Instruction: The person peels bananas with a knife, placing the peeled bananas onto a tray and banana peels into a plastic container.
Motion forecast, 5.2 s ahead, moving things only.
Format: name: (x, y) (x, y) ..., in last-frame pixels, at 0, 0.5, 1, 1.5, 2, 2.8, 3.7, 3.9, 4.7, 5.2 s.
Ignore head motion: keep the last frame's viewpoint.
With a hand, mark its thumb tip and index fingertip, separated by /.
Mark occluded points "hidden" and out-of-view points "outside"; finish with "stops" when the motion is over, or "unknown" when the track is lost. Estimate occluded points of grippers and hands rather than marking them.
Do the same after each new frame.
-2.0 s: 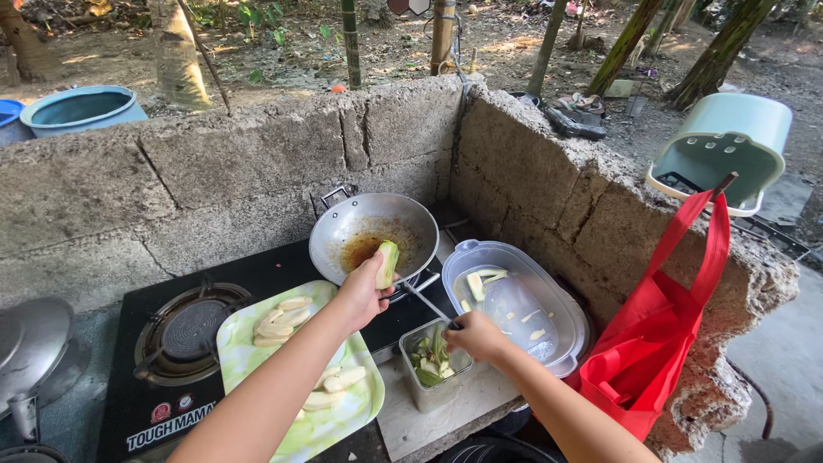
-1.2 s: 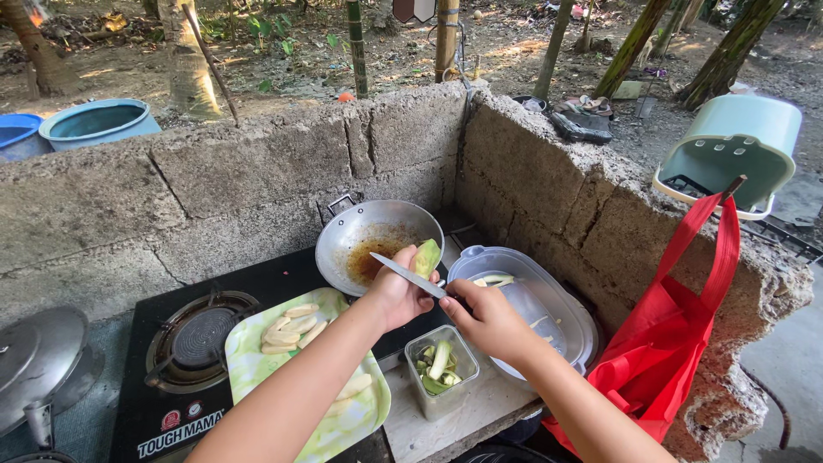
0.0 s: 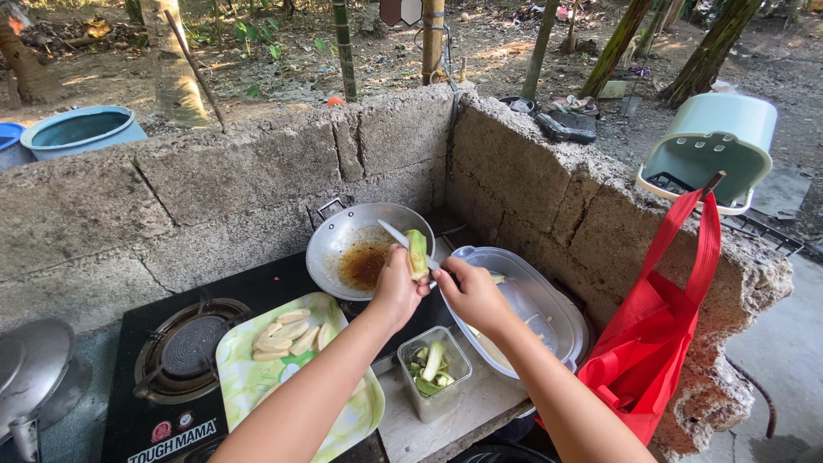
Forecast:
kitchen knife with black handle: (424, 257) (427, 245) (452, 244) (441, 310) (409, 292) (422, 275) (433, 268) (448, 268) (410, 289) (412, 278)
partly peeled banana: (417, 253) (412, 262) (429, 268) (389, 279) (405, 262) (419, 269) (414, 317) (405, 303) (413, 261) (411, 254)
left hand: (404, 246)/(415, 255) (416, 261)/(418, 270) (435, 275)/(426, 271) (387, 268)/(394, 274) (398, 253)/(404, 266) (412, 261)/(417, 264) (417, 304)/(420, 324) (401, 283)/(411, 304) (404, 246)/(412, 258) (396, 237)/(402, 242)
right hand: (435, 274)/(444, 278) (445, 259)/(454, 258) (438, 260)/(444, 274) (437, 330)/(445, 338) (420, 308)/(432, 312) (437, 295)/(446, 297) (449, 280)/(446, 292) (457, 282)/(453, 289) (426, 309)/(428, 293) (430, 298)/(437, 291)

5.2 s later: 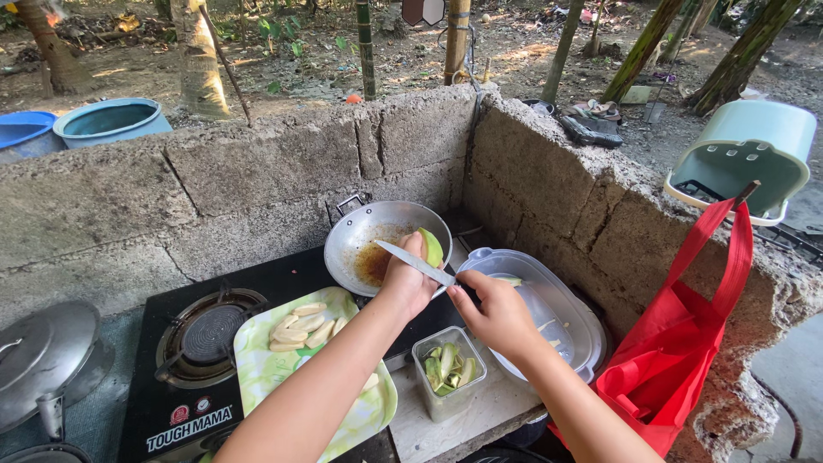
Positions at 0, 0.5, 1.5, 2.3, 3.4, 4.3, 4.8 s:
kitchen knife with black handle: (432, 273) (435, 258) (451, 238) (458, 232) (437, 272) (441, 254) (451, 236)
partly peeled banana: (430, 250) (431, 249) (435, 243) (443, 258) (425, 254) (439, 270) (430, 270)
left hand: (416, 232)/(421, 238) (412, 230)/(430, 229) (445, 247)/(439, 263) (442, 270)/(439, 267) (416, 251)/(421, 268) (433, 266)/(444, 266) (423, 265)/(439, 269)
right hand: (450, 292)/(456, 286) (454, 273)/(460, 268) (465, 253)/(474, 251) (441, 254)/(449, 267) (448, 288)/(455, 299) (458, 276)/(456, 237) (472, 263)/(454, 257)

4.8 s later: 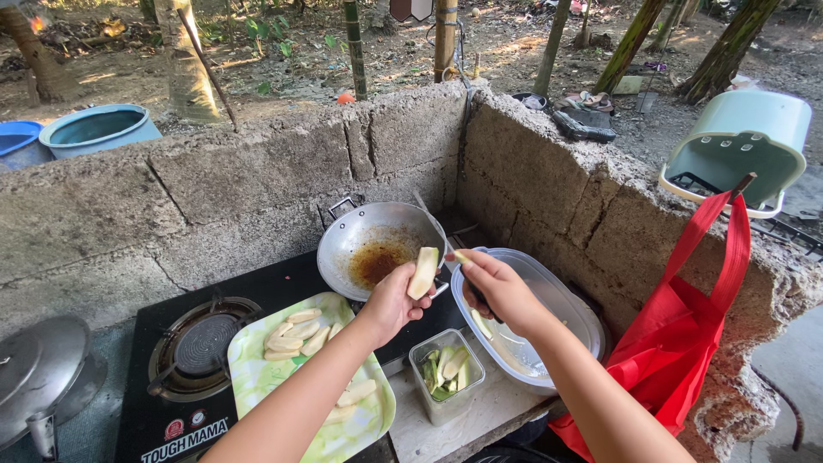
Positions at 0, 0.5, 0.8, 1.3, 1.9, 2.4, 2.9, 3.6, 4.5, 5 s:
kitchen knife with black handle: (444, 238) (415, 290) (415, 282) (435, 260) (429, 256) (447, 327) (453, 338) (454, 335) (454, 317) (421, 310)
partly peeled banana: (423, 273) (421, 265) (427, 269) (435, 282) (430, 286) (399, 282) (403, 278) (399, 283) (395, 294) (412, 283)
left hand: (416, 268)/(432, 272) (409, 258)/(428, 268) (418, 260)/(435, 271) (426, 265)/(438, 274) (421, 274)/(434, 283) (390, 270)/(412, 282) (394, 262)/(414, 277) (392, 274)/(399, 279) (391, 288)/(397, 294) (405, 267)/(416, 270)
right hand: (466, 265)/(447, 259) (440, 310)/(441, 249) (442, 304)/(437, 251) (455, 284)/(450, 241) (446, 277)/(440, 256) (456, 325)/(452, 340) (465, 339)/(443, 331) (470, 336)/(447, 322) (470, 323)/(454, 312) (438, 331)/(430, 281)

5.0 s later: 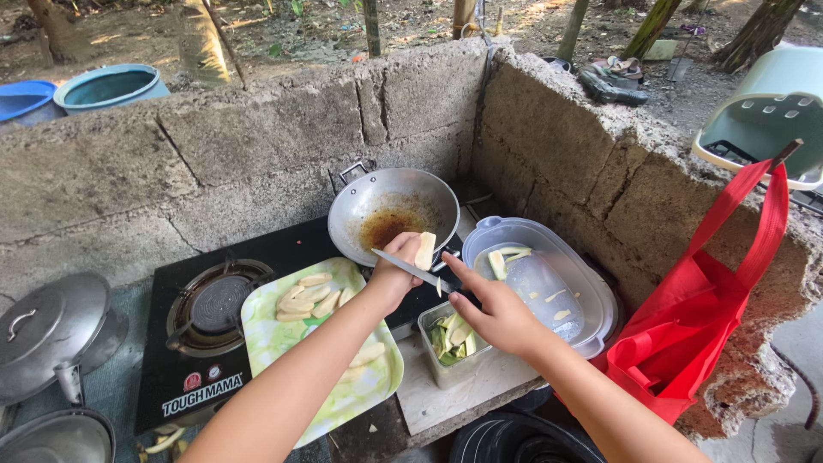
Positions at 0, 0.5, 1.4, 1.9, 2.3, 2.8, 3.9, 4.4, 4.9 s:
kitchen knife with black handle: (433, 279) (429, 260) (447, 242) (416, 273) (428, 280) (464, 316) (497, 310) (520, 322) (469, 319)
partly peeled banana: (424, 253) (429, 239) (423, 278) (319, 308) (327, 288) (320, 293) stops
left hand: (418, 238)/(429, 241) (421, 226)/(429, 227) (418, 266)/(427, 266) (323, 304)/(315, 298) (327, 282)/(322, 273) (461, 318)/(455, 302) (480, 305)/(482, 294) (459, 313)/(458, 312) (452, 321)/(450, 320)
right hand: (450, 301)/(444, 251) (451, 283)/(440, 243) (463, 260)/(446, 243) (431, 278)/(410, 266) (442, 286)/(424, 277) (467, 329)/(452, 299) (519, 323)/(497, 272) (546, 333)/(520, 281) (482, 308)/(467, 282)

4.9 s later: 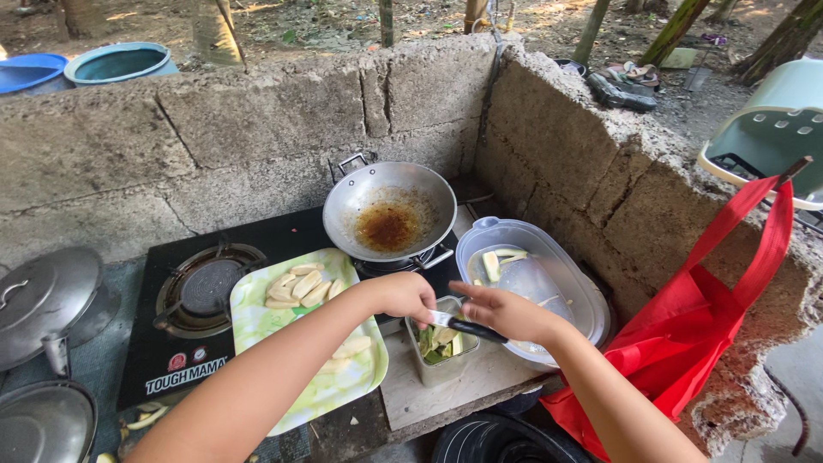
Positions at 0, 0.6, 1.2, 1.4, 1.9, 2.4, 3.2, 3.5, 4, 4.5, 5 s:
kitchen knife with black handle: (450, 322) (406, 331) (211, 312) (154, 327) (91, 301) (109, 300) (317, 285) (424, 275) (451, 251) (451, 266) (456, 328)
green banana: (233, 441) (233, 441) (233, 441) (233, 441) (250, 448) (88, 339) (288, 279) (406, 272) (458, 265) (439, 289) (421, 302)
left hand: (432, 322)/(430, 321) (386, 328)/(385, 326) (191, 323)/(192, 320) (94, 312)/(94, 304) (256, 450)/(270, 441) (111, 361)/(114, 323) (289, 314)/(301, 278) (402, 300)/(394, 271) (443, 287)/(440, 259) (436, 309)/(429, 282) (425, 325)/(420, 288)
right hand: (462, 311)/(449, 283) (461, 326)/(454, 325) (236, 323)/(224, 300) (203, 334)/(183, 321) (123, 337)/(117, 334) (118, 328)/(121, 312) (327, 306)/(326, 278) (433, 294)/(439, 261) (470, 276)/(458, 273) (463, 278)/(464, 286) (452, 315)/(455, 331)

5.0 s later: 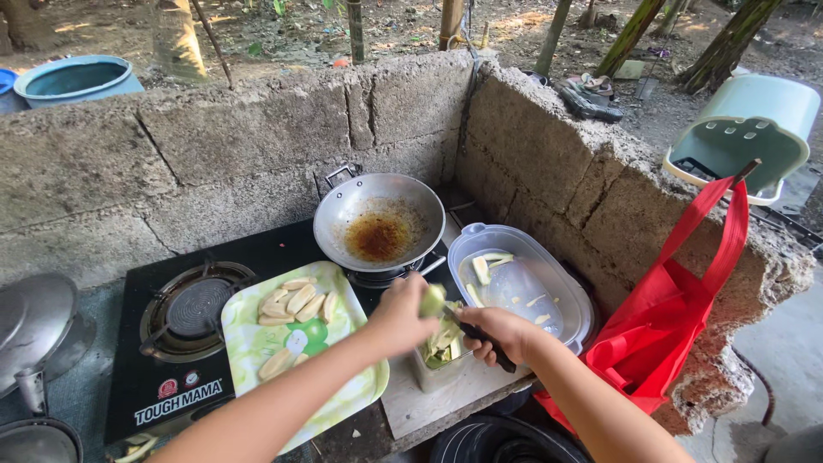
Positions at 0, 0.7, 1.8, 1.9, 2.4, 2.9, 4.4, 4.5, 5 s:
kitchen knife with black handle: (463, 325) (444, 275) (457, 238) (457, 236) (481, 274) (452, 332) (438, 243) (434, 228) (436, 235)
green banana: (432, 301) (416, 244) (442, 249) (440, 251) (414, 286) (393, 278) (437, 240) (442, 245) (438, 259)
left hand: (435, 323)/(428, 288) (401, 230)/(415, 235) (420, 228)/(441, 240) (423, 228)/(442, 244) (412, 256)/(423, 277) (385, 261)/(401, 267) (418, 221)/(429, 228) (423, 227)/(432, 233) (426, 240)/(433, 247)
right hand: (458, 313)/(462, 328) (457, 293)/(458, 242) (467, 249)/(463, 261) (471, 246)/(462, 256) (479, 257)/(472, 269) (448, 320)/(454, 336) (453, 265)/(459, 216) (452, 260)/(459, 210) (451, 262)/(444, 225)

